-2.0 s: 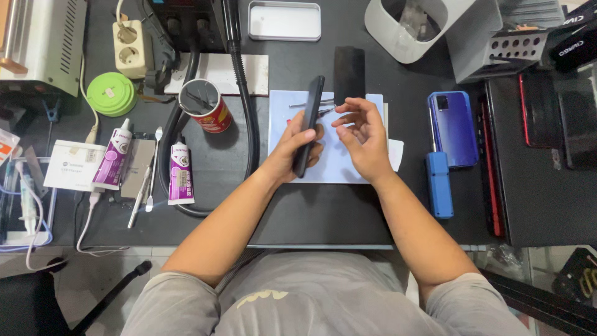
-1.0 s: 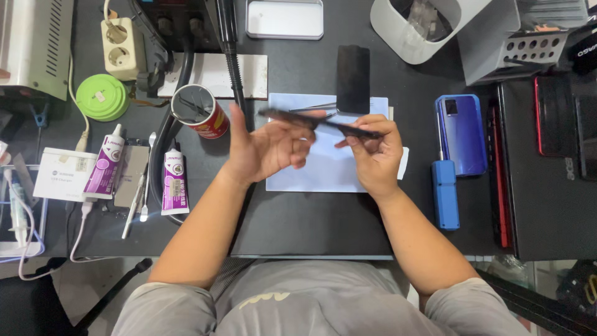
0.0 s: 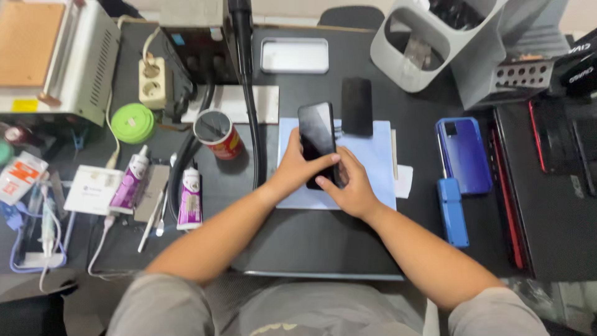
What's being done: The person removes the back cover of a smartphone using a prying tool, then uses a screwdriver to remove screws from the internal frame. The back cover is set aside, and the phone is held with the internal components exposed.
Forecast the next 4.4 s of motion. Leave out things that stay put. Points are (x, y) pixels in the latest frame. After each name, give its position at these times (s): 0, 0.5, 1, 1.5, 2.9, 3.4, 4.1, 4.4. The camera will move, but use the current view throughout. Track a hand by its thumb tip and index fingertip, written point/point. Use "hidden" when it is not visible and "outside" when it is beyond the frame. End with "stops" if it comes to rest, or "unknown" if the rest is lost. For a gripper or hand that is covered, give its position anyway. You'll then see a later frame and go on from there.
black smartphone: (318, 145) (311, 149) (310, 155) (296, 132) (292, 139) (291, 141) stops
thin black plastic sheet with gold lettering: (357, 106) (357, 106) (357, 106) (357, 106) (382, 152) (386, 163) (386, 165) (392, 172)
left hand: (343, 151)/(320, 120) (330, 162)/(310, 125) (323, 172)/(308, 128) (310, 139)/(298, 117) (304, 140)/(290, 116) (307, 145)/(289, 116) (308, 145)/(285, 119) (308, 145)/(280, 118)
right hand: (315, 177)/(319, 145) (331, 175)/(331, 163) (262, 210)/(252, 192) (346, 113)/(375, 101) (346, 166)/(346, 155) (337, 175)/(340, 167) stops

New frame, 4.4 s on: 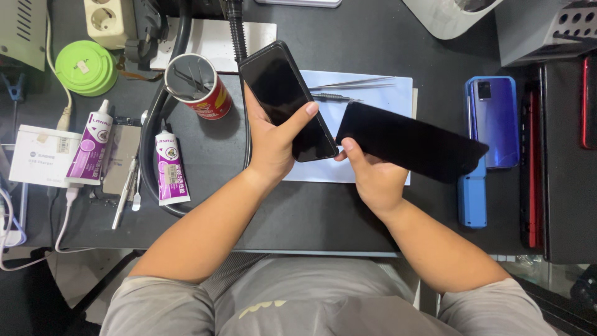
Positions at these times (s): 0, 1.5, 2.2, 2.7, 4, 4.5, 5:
black smartphone: (288, 102) (286, 102) (284, 103) (285, 103) (315, 129) (342, 135) (344, 133)
thin black plastic sheet with gold lettering: (411, 142) (409, 148) (406, 144) (384, 168) (377, 172) (448, 129) (457, 142)
left hand: (314, 107)/(280, 69) (313, 108)/(271, 70) (312, 108)/(270, 74) (300, 96)/(273, 75) (331, 125)/(309, 102) (367, 156)/(338, 121) (351, 157)/(334, 119)
right hand: (345, 141)/(352, 133) (342, 144)/(349, 134) (339, 145)/(347, 133) (336, 138)/(343, 137) (351, 125)/(354, 126) (382, 109)/(384, 107) (386, 113)/(393, 115)

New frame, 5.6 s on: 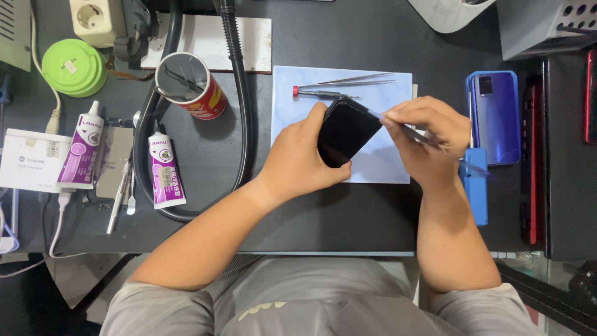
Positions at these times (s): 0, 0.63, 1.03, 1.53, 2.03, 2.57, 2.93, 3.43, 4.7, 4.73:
black smartphone: (342, 139) (343, 148) (340, 155) (333, 161) (335, 159) (328, 150) (329, 153) (325, 150) (315, 139) (315, 139)
thin black plastic sheet with gold lettering: (427, 141) (418, 150) (405, 142) (386, 124) (455, 107) (476, 144) (468, 154) (453, 153) (428, 128) (425, 128)
left hand: (347, 162)/(329, 116) (343, 171)/(329, 126) (341, 181)/(327, 136) (334, 189)/(331, 126) (335, 174)/(334, 137) (321, 148)/(331, 142) (322, 162)/(330, 138) (321, 164)/(327, 131) (308, 152)/(336, 106) (307, 153)/(335, 107)
right hand: (383, 116)/(391, 116) (369, 115)/(377, 113) (362, 117)/(366, 113) (351, 119)/(357, 117) (376, 123)/(375, 106) (393, 144)/(389, 138) (383, 137)/(392, 133) (367, 126)/(376, 123) (366, 116)/(371, 111) (366, 117)/(371, 112)

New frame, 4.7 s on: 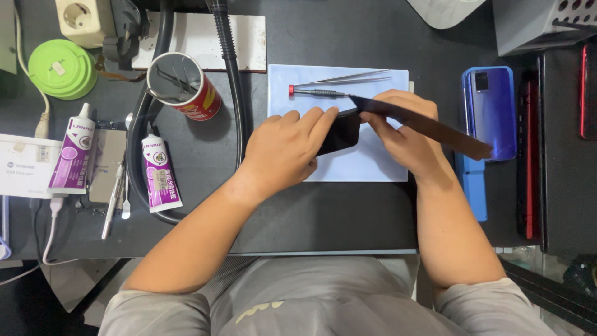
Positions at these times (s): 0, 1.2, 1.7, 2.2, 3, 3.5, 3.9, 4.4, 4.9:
black smartphone: (312, 138) (309, 139) (307, 141) (306, 141) (306, 143) (314, 145) (308, 130) (330, 99) (283, 99)
thin black plastic sheet with gold lettering: (422, 126) (402, 139) (389, 128) (404, 155) (402, 166) (428, 85) (412, 102) (448, 102) (465, 133)
left hand: (304, 152)/(332, 106) (305, 138)/(329, 114) (300, 155)/(327, 119) (303, 140)/(322, 122) (305, 142)/(344, 119) (306, 150)/(327, 124) (300, 144)/(336, 107) (316, 128)/(293, 60) (295, 89)/(283, 83)
right hand: (362, 115)/(367, 110) (369, 133)/(365, 123) (364, 128)/(366, 121) (363, 138)/(360, 123) (361, 143)/(356, 128) (370, 120)/(369, 129) (357, 135)/(346, 113) (382, 100)/(369, 84) (391, 126)/(381, 125)

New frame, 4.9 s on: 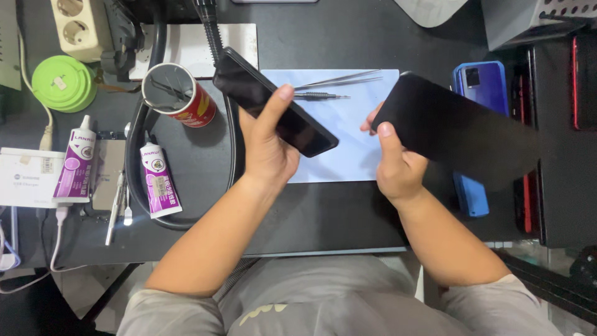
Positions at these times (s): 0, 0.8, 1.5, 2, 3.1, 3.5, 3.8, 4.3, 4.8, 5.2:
black smartphone: (275, 103) (273, 110) (259, 96) (259, 107) (265, 111) (266, 114) (270, 113) (265, 116) (262, 122) (262, 122)
thin black plastic sheet with gold lettering: (454, 129) (418, 141) (417, 69) (423, 104) (432, 133) (399, 177) (398, 200) (341, 205) (332, 203) (329, 202)
left hand: (285, 93)/(274, 87) (269, 89)/(274, 81) (255, 75)/(258, 72) (255, 90)/(264, 84) (271, 95)/(268, 95) (281, 97)/(271, 111) (284, 99)/(271, 97) (290, 105)/(270, 109) (303, 111)/(276, 131) (303, 110)/(284, 125)
right hand: (382, 125)/(372, 124) (347, 145)/(353, 134) (373, 114)/(356, 109) (343, 138)/(350, 132) (340, 135)/(349, 131) (342, 135)/(355, 135) (345, 137)/(359, 139) (334, 155)/(346, 140) (331, 151)/(340, 138) (335, 149)/(341, 139)

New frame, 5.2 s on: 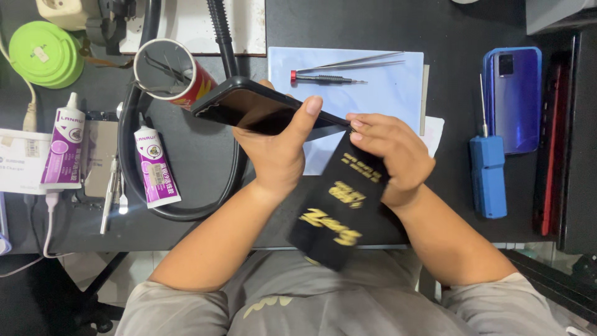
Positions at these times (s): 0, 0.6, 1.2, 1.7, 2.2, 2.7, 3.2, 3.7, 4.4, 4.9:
black smartphone: (271, 109) (272, 101) (272, 103) (274, 102) (270, 88) (275, 96) (281, 103) (283, 107) (298, 118) (310, 122)
thin black plastic sheet with gold lettering: (340, 201) (357, 189) (374, 168) (382, 149) (415, 81) (410, 134) (394, 169) (374, 176) (399, 189) (442, 138)
left hand: (317, 98)/(295, 114) (317, 92)/(298, 103) (315, 92)/(294, 101) (313, 90)/(294, 97) (311, 79)/(287, 80) (314, 82)/(295, 88) (324, 95)/(307, 101) (317, 94)/(303, 100) (335, 112)/(321, 116) (335, 128)/(317, 104)
right hand: (350, 142)/(358, 132) (343, 147)/(354, 130) (347, 118)/(352, 118) (350, 119)/(357, 119) (344, 127)/(350, 119) (347, 124)/(354, 122) (344, 125)/(350, 123) (346, 121)/(352, 120) (345, 128)/(353, 129) (357, 127)/(363, 129)

